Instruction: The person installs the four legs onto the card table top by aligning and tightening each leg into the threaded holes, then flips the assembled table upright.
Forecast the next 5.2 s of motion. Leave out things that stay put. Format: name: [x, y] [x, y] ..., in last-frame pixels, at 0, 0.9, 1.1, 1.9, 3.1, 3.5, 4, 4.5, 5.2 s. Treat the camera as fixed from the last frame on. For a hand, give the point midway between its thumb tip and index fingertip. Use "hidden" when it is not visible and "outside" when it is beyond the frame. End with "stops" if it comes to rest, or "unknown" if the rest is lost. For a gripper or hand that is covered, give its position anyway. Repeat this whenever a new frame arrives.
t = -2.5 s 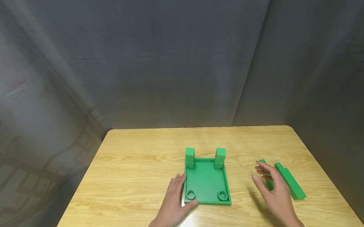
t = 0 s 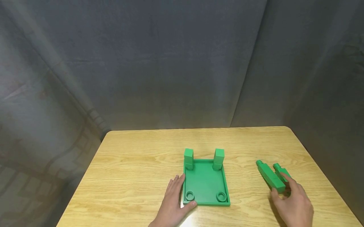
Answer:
green square table leg: [271, 177] [272, 178] [272, 179] [271, 182] [247, 183] [226, 184] [203, 183] [195, 189] [191, 190]
right hand: [284, 184] [291, 181] [291, 181] [291, 182] [263, 179] [238, 178] [208, 179] [198, 183] [190, 187]

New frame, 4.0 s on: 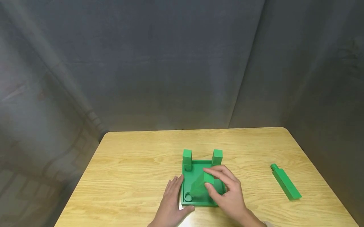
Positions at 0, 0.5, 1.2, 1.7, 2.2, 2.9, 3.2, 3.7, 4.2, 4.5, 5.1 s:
green square table leg: [202, 183] [194, 189] [190, 191] [190, 190] [191, 190] [190, 192] [190, 190] [189, 190] stops
right hand: [207, 179] [197, 184] [189, 188] [191, 186] [191, 189] [193, 188] [192, 190] [193, 184] [191, 188] [189, 190] [189, 192]

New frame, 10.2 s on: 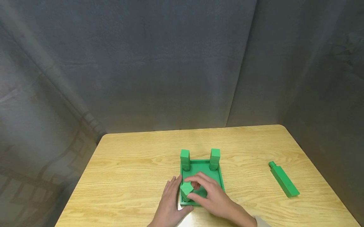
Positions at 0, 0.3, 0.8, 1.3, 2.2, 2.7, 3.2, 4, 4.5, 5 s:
right hand: [187, 191] [188, 191] [187, 191] [186, 189] [187, 187] [216, 176] [259, 172] [289, 172] [295, 179] [297, 182]

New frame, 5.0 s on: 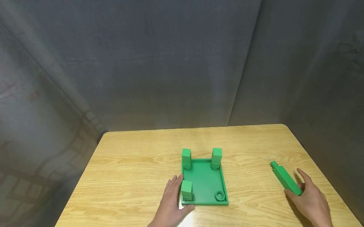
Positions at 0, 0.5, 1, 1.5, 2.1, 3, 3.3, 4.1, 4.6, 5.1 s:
green square table leg: [286, 178] [290, 175] [277, 172] [265, 174] [251, 182] [230, 185] [226, 187] [224, 190] stops
right hand: [300, 182] [307, 176] [294, 175] [283, 177] [260, 180] [236, 179] [232, 182] [228, 185] [229, 184] [228, 189]

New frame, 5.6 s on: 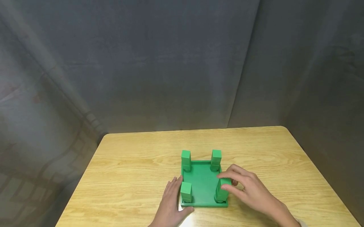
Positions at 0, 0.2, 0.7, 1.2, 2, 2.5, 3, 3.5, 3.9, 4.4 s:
right hand: [222, 185] [223, 186] [226, 186] [225, 188] [227, 188] [226, 190] [225, 190] [228, 193] [222, 190] [225, 189]

